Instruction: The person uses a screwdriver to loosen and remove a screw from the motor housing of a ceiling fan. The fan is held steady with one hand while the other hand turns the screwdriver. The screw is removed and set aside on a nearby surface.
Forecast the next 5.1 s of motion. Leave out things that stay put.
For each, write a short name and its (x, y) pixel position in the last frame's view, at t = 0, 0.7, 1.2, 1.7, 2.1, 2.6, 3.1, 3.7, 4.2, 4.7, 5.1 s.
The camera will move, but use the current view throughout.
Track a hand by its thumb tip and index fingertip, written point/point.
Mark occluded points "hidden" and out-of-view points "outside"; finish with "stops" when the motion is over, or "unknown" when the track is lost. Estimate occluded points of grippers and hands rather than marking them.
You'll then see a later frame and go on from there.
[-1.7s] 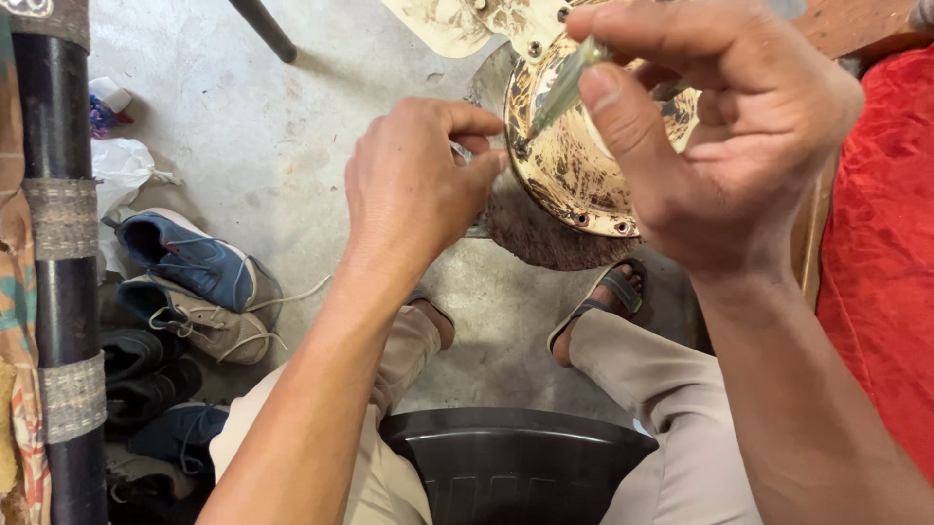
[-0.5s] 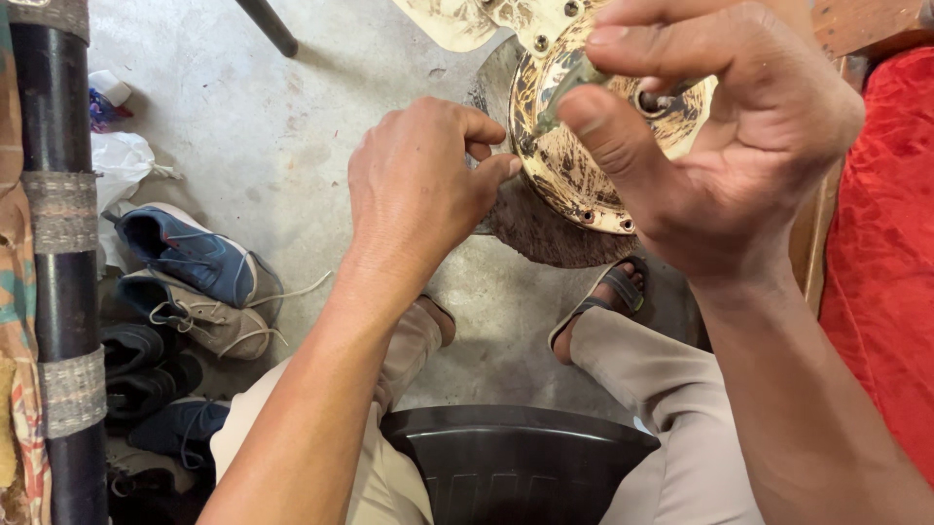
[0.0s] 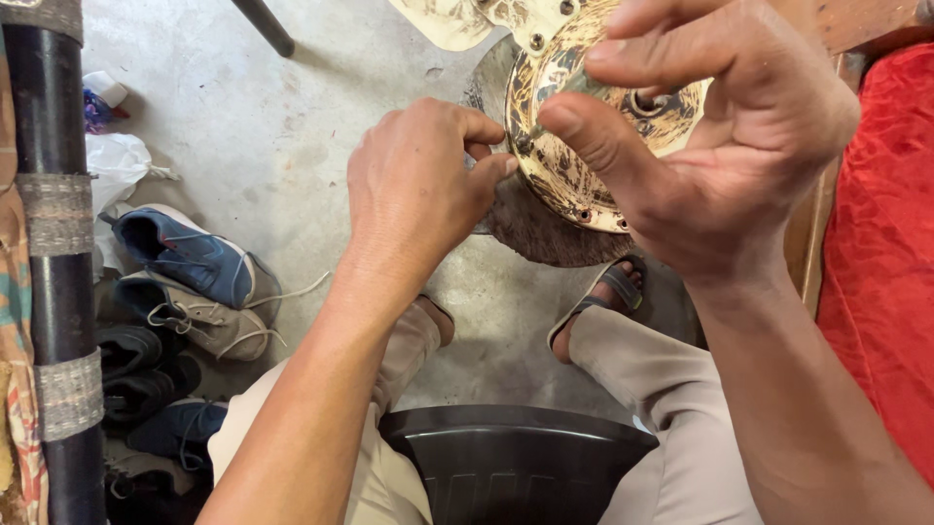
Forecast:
translucent green screwdriver: (566, 90) (558, 86) (567, 93) (564, 100) (562, 86) (574, 87) (564, 109) (579, 114) (568, 110) (571, 87) (555, 86)
left hand: (506, 166)/(497, 140) (508, 165)/(506, 146) (505, 164)/(502, 153) (503, 165)/(503, 151) (503, 163)/(500, 153) (506, 161)/(501, 146) (505, 160)/(500, 152) stops
right hand: (565, 109)/(620, 73) (572, 86)/(625, 57) (573, 97)/(648, 59) (585, 74)/(644, 52) (563, 111)/(627, 66) (570, 106)/(642, 59) (544, 119)/(611, 77) (641, 113)/(619, 72) (561, 91)/(595, 20) (565, 109)/(621, 62) (569, 118)/(619, 65)

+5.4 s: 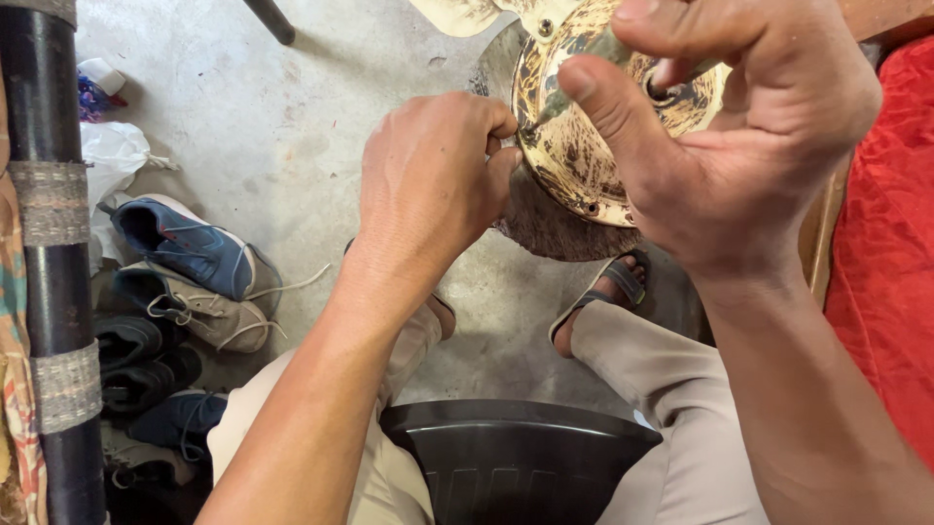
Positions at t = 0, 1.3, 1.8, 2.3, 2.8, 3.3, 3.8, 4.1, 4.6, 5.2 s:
right hand: (579, 88)/(651, 52) (554, 123)/(633, 90) (576, 95)/(621, 86) (575, 103)/(642, 77) (585, 100)/(663, 84) (583, 102)/(655, 88) (569, 111)/(647, 100) (594, 82)/(651, 77) (573, 84)/(638, 41) (587, 78)/(650, 30)

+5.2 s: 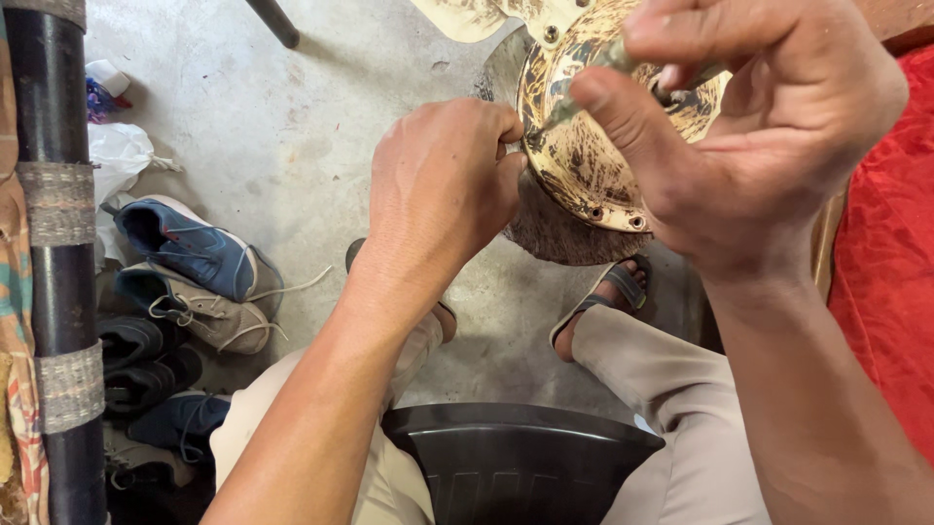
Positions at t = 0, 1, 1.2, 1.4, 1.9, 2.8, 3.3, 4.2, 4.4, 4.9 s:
right hand: (594, 86)/(656, 40) (583, 99)/(658, 64) (576, 97)/(625, 75) (556, 116)/(630, 99) (579, 97)/(593, 61) (576, 110)/(638, 79) (579, 94)/(624, 72) (574, 108)/(660, 65) (599, 73)/(664, 46) (579, 91)/(652, 59)

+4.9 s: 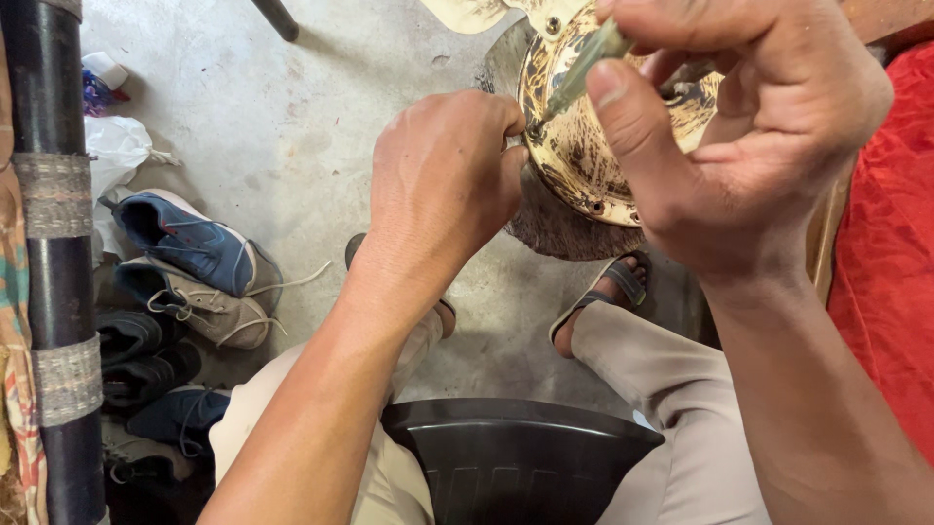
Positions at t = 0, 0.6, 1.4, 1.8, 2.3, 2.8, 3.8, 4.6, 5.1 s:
right hand: (581, 86)/(655, 54) (583, 90)/(646, 59) (583, 99)/(664, 45) (590, 91)/(658, 59) (593, 88)/(639, 55) (605, 69)/(657, 41) (565, 100)/(639, 60) (555, 120)/(642, 82) (607, 83)/(650, 59)

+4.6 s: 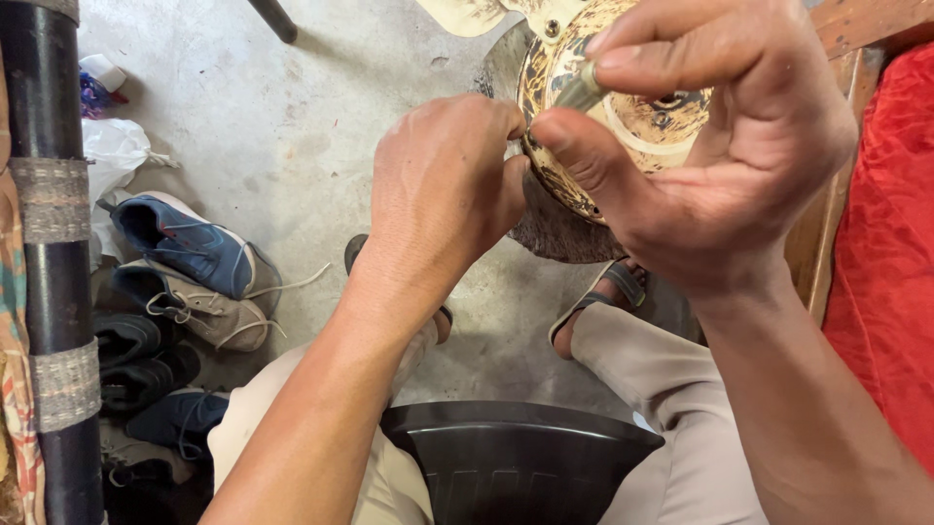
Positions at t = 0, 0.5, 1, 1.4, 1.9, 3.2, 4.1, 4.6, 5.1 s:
translucent green screwdriver: (574, 95) (570, 95) (570, 82) (578, 82) (582, 74) (584, 97) (582, 89) (590, 87) (590, 92)
right hand: (554, 124)/(642, 86) (607, 87)/(650, 63) (593, 93)/(641, 59) (606, 92)/(654, 59) (610, 86)/(674, 51) (602, 74)/(656, 70) (577, 97)/(647, 78) (563, 91)/(653, 51) (577, 104)/(658, 78)

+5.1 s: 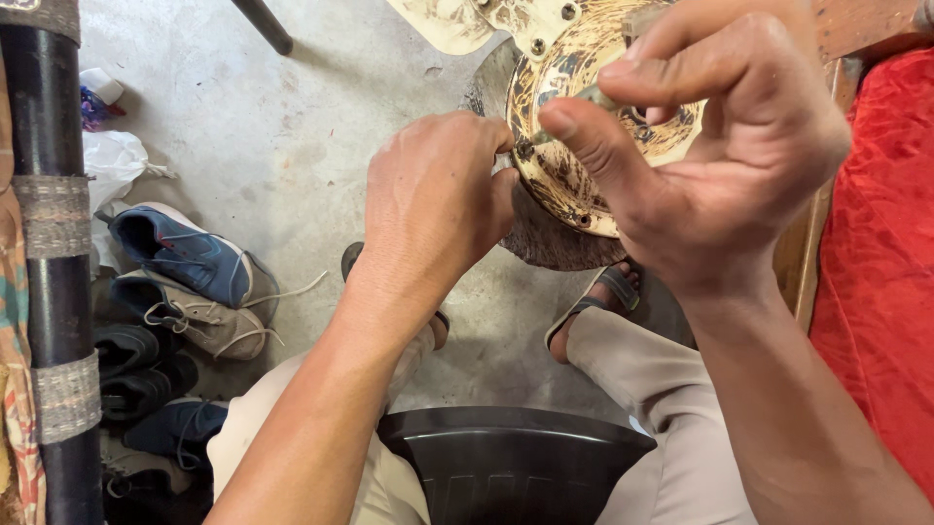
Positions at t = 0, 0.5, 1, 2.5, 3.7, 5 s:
translucent green screwdriver: (575, 106) (574, 104) (583, 101) (571, 104) (568, 102) (595, 88)
left hand: (507, 173)/(505, 162) (507, 175)/(508, 160) (511, 172)/(510, 154) (512, 172)/(510, 154) (507, 173)/(514, 156) (506, 151)/(512, 131)
right hand: (563, 118)/(641, 93) (561, 118)/(622, 87) (551, 125)/(645, 79) (543, 141)/(616, 81) (607, 96)/(640, 67) (620, 89)/(668, 56)

